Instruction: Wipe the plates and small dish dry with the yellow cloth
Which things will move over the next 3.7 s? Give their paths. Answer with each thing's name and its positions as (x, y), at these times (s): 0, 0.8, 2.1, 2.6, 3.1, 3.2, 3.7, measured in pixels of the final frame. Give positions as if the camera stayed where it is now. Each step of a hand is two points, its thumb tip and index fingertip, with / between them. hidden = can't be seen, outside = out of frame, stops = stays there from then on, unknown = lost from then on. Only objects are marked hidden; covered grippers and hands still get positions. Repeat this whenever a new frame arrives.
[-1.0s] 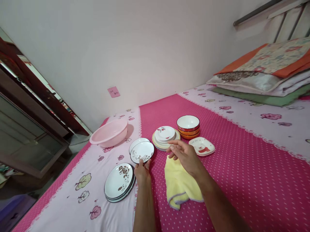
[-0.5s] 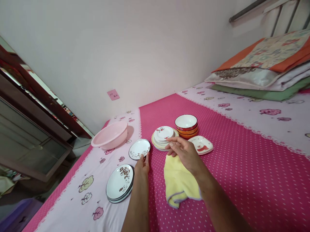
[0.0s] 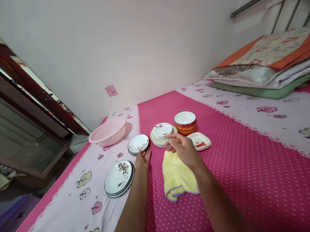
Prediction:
white plate with brown flowers and dark rim: (118, 177) (118, 177) (116, 179) (108, 183) (122, 162) (125, 159) (133, 166)
yellow cloth: (178, 176) (178, 176) (178, 176) (178, 176) (178, 176) (178, 176) (173, 180)
left hand: (140, 148)/(142, 148) (146, 162)/(149, 166) (107, 181)/(105, 188) (94, 185)/(92, 190) (120, 166)/(118, 159) (121, 166)/(119, 158) (123, 170)/(125, 162)
right hand: (168, 140)/(166, 138) (162, 146)/(161, 144) (164, 147)/(160, 145) (171, 143)/(169, 142) (167, 152)/(166, 148) (166, 152)/(165, 148) (162, 163)/(164, 165)

